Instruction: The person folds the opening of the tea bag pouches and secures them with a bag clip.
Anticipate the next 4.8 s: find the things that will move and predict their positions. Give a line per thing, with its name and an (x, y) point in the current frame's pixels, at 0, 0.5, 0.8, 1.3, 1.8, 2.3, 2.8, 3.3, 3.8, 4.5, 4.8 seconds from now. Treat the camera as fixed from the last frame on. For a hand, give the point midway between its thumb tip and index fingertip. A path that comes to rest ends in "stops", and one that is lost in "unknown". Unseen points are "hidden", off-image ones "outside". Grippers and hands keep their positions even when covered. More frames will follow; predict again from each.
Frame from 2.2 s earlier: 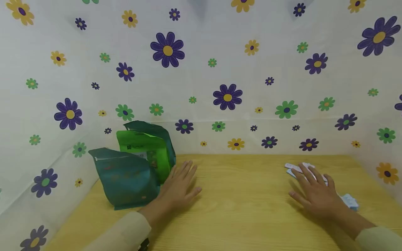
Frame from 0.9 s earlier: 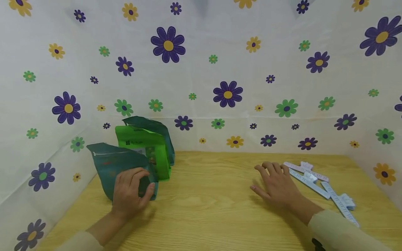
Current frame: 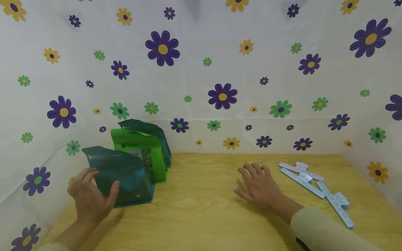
teal tea pouch: (122, 178) (122, 179) (123, 179) (123, 179) (125, 179) (133, 179) (140, 178) (144, 177) (150, 176) (161, 175) (166, 176)
left hand: (106, 173) (102, 170) (106, 173) (108, 175) (109, 175) (117, 173) (124, 173) (129, 172) (135, 170) (146, 168) (150, 169)
right hand: (228, 176) (223, 173) (218, 173) (211, 174) (206, 176) (205, 177) (202, 178) (198, 179) (192, 179) (188, 180) (187, 182)

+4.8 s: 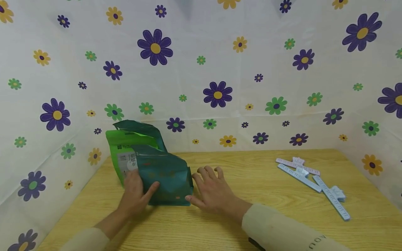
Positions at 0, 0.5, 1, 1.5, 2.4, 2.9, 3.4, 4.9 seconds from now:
teal tea pouch: (163, 178) (170, 178) (173, 177) (179, 175) (195, 171) (203, 170) (208, 168) (226, 167)
left hand: (147, 170) (155, 171) (157, 170) (164, 169) (176, 168) (184, 172) (188, 173) (205, 173)
right hand: (185, 182) (189, 185) (191, 184) (197, 183) (210, 180) (217, 178) (222, 178) (239, 176)

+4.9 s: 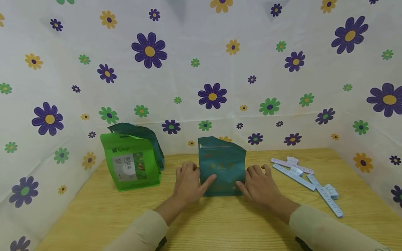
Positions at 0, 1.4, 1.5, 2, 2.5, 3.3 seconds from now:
left hand: (201, 174) (200, 139) (203, 137) (217, 139) (217, 141) (214, 143)
right hand: (234, 177) (234, 148) (233, 147) (233, 149) (233, 143) (226, 151)

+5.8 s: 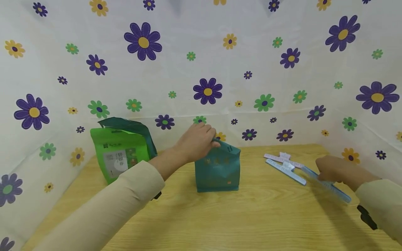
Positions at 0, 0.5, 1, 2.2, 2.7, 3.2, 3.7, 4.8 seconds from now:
light blue bag clip: hidden (318, 171) hidden (281, 154) (273, 150) (269, 150) (266, 150) (256, 151)

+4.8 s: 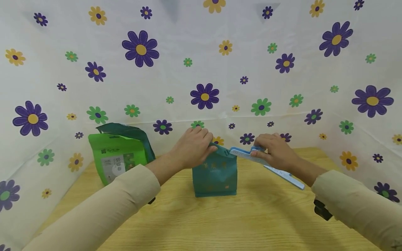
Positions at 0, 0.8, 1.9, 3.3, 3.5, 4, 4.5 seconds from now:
light blue bag clip: (253, 155) (241, 154) (222, 149) stops
left hand: (206, 144) (207, 144) (208, 145) (190, 164) (189, 173) (188, 181) (190, 181)
right hand: (244, 151) (233, 152) (216, 147) (227, 176) (227, 181) stops

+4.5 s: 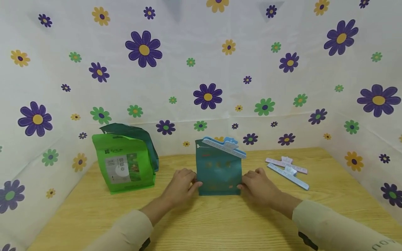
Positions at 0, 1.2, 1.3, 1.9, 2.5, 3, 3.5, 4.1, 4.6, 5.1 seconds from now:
teal tea pouch: (219, 169) (219, 165) (219, 164) (220, 160) (221, 158) (220, 155) (220, 152) (220, 148) (220, 145) (220, 142)
light blue bag clip: (225, 147) (226, 143) (226, 142) (227, 139) (227, 137) (227, 134) (226, 132) (225, 129) (225, 126) (225, 124)
left hand: (193, 181) (195, 180) (195, 179) (196, 174) (196, 171) (196, 169) (196, 166) (196, 164) (197, 164) (199, 163)
right hand: (232, 184) (233, 179) (233, 179) (234, 174) (234, 172) (234, 170) (233, 167) (231, 166) stops

